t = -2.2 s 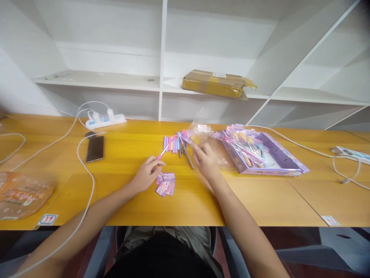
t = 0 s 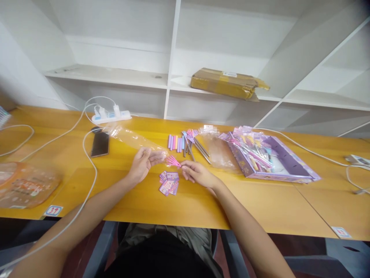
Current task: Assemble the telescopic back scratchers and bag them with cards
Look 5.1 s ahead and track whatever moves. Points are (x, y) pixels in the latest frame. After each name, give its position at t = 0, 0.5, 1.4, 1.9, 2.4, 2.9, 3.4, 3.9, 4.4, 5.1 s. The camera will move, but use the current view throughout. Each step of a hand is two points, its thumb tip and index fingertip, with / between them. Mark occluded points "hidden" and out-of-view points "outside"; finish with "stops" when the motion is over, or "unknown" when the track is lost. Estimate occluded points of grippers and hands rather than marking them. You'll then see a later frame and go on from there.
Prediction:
pink telescopic back scratcher: (185, 167) (184, 167) (175, 167) (175, 166) (161, 154) (160, 156) (156, 158) (158, 157) (155, 155) (152, 156)
clear plastic bag: (139, 142) (142, 144) (138, 141) (131, 139) (121, 136) (124, 139) (132, 145) (133, 144) (132, 145) (138, 146)
left hand: (152, 148)/(149, 153) (157, 152)/(154, 157) (161, 156)/(162, 157) (160, 155)/(161, 156) (150, 145)/(151, 149) (154, 150)/(158, 154) (164, 160)/(166, 162) (161, 157)/(166, 160) (156, 152)/(162, 157) (162, 158)/(168, 162)
right hand: (182, 167)/(180, 171) (182, 168)/(179, 171) (175, 168)/(173, 162) (177, 168)/(175, 163) (179, 165)/(180, 172) (178, 166)/(178, 170) (175, 169)/(175, 169) (176, 168)/(173, 166) (179, 168)/(174, 162) (176, 173)/(173, 166)

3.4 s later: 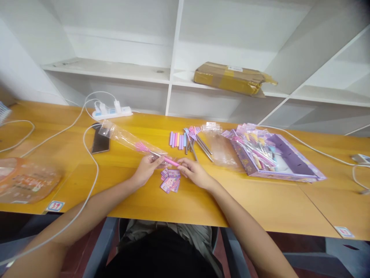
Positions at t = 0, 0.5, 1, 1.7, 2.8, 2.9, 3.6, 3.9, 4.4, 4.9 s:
pink telescopic back scratcher: (157, 155) (160, 154) (156, 152) (153, 153) (152, 147) (152, 148) (156, 152) stops
clear plastic bag: (133, 141) (134, 141) (133, 141) (139, 143) (149, 144) (151, 146) (154, 150) (154, 149) stops
left hand: (165, 157)/(168, 159) (162, 154)/(167, 158) (157, 148)/(164, 154) (164, 155)/(169, 160) (169, 163)/(169, 166) (170, 165)/(169, 168) (176, 175)/(172, 176) (177, 181)/(174, 175) (176, 174)/(171, 177) (174, 177)/(173, 177)
right hand: (177, 167)/(176, 167) (178, 165)/(175, 163) (181, 165)/(175, 159) (177, 171)/(174, 163) (179, 169)/(175, 163) (178, 172)/(175, 172) (176, 171)/(174, 171) (174, 172)/(173, 170) (177, 169)/(176, 164) (174, 171)/(173, 167)

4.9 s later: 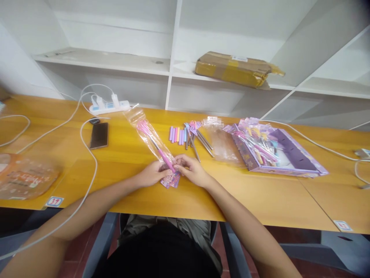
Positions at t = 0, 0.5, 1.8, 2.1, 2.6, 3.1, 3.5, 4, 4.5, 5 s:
pink telescopic back scratcher: (157, 146) (160, 145) (179, 176) (171, 204) (169, 206) (169, 210) (168, 214) stops
clear plastic bag: (153, 141) (159, 142) (179, 176) (171, 207) (169, 210) (169, 214) stops
small pink and purple card: hidden hidden hidden hidden (173, 165) (179, 162) (178, 159) (175, 158) (176, 160) (176, 162)
left hand: (174, 172)/(172, 172) (171, 173)/(172, 174) (174, 190)/(162, 198) (173, 169)/(173, 159) (169, 163)/(172, 162) (169, 165)/(172, 164) (170, 161)/(171, 159) (169, 159)/(173, 162) (165, 161)/(172, 159) (165, 161)/(174, 160)
right hand: (174, 167)/(173, 162) (174, 170)/(175, 170) (182, 160)/(183, 167) (174, 194)/(169, 197) (177, 169)/(175, 163) (179, 160)/(182, 161) (183, 159)/(186, 159) (181, 158)/(184, 158) (182, 159)/(181, 158) (183, 159)/(179, 158)

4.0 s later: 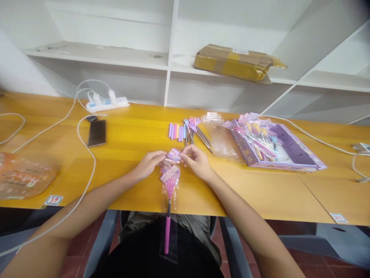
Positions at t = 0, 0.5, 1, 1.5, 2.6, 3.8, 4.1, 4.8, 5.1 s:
pink telescopic back scratcher: (169, 211) (169, 211) (170, 211) (171, 210) (171, 210) (170, 212) (171, 210) (233, 126) (257, 139)
clear plastic bag: (169, 211) (170, 211) (170, 211) (171, 210) (171, 211) (171, 213) (171, 211) (232, 124) (257, 139)
small pink and purple card: (175, 155) (175, 157) (175, 159) (175, 161) (174, 168) (174, 170) (173, 169) (223, 92) (244, 117)
left hand: (168, 156)/(172, 159) (164, 158)/(171, 156) (164, 158)/(173, 157) (164, 158)/(175, 155) (169, 161)/(174, 157) (173, 173)/(172, 166) (177, 181)/(178, 163) (165, 150)/(162, 144) (165, 151)/(164, 148)
right hand: (180, 155)/(183, 155) (181, 156)/(180, 155) (182, 156)/(179, 155) (181, 159)/(178, 157) (179, 162)/(179, 164) (177, 177)/(167, 160) (177, 170)/(170, 155) (232, 131)/(231, 131) (271, 133)/(277, 128)

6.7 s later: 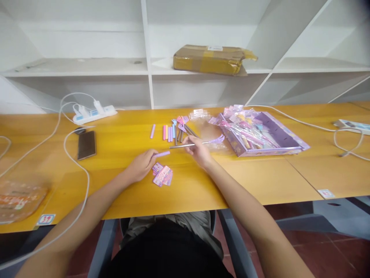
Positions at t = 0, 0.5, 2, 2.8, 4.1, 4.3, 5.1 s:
metal scratcher rod with purple claw: (195, 144) (193, 148) (189, 152) (189, 152) (176, 143) (176, 146) (172, 154)
purple handle grip: (161, 154) (162, 158) (160, 160) (160, 160) (153, 154) (152, 156) (152, 161)
left hand: (156, 158)/(157, 159) (159, 161)/(161, 162) (157, 162)/(163, 160) (157, 163)/(165, 160) (154, 154)/(158, 155) (155, 156)/(157, 157) (157, 162)/(158, 161)
right hand: (189, 136)/(184, 144) (189, 144)/(189, 148) (183, 147)/(182, 152) (181, 148)/(180, 153) (200, 129)/(199, 138) (197, 130)/(196, 139) (183, 141)/(185, 148)

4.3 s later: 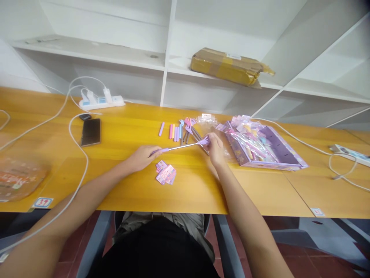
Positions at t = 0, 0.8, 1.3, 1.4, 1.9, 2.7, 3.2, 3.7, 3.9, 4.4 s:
metal scratcher rod with purple claw: (187, 145) (183, 152) (181, 154) (181, 154) (179, 156) (178, 159) (177, 161) (174, 154) stops
purple handle grip: (160, 151) (160, 157) (157, 157) (157, 157) (158, 159) (160, 161) (160, 163) (158, 156) stops
left hand: (162, 152)/(163, 154) (163, 158)/(163, 157) (162, 158)/(160, 158) (162, 158)/(160, 159) (164, 160)/(160, 161) (167, 163)/(163, 164) (168, 164)/(163, 166) (164, 157)/(158, 161) (163, 155)/(151, 162) (161, 158)/(157, 161)
right hand: (208, 132)/(205, 141) (192, 141)/(192, 149) (188, 144)/(190, 151) (188, 144)/(189, 151) (184, 147)/(185, 154) (182, 150)/(183, 156) (180, 152)/(181, 157) (176, 157)/(178, 153) (178, 155)/(177, 156) (179, 155)/(178, 157)

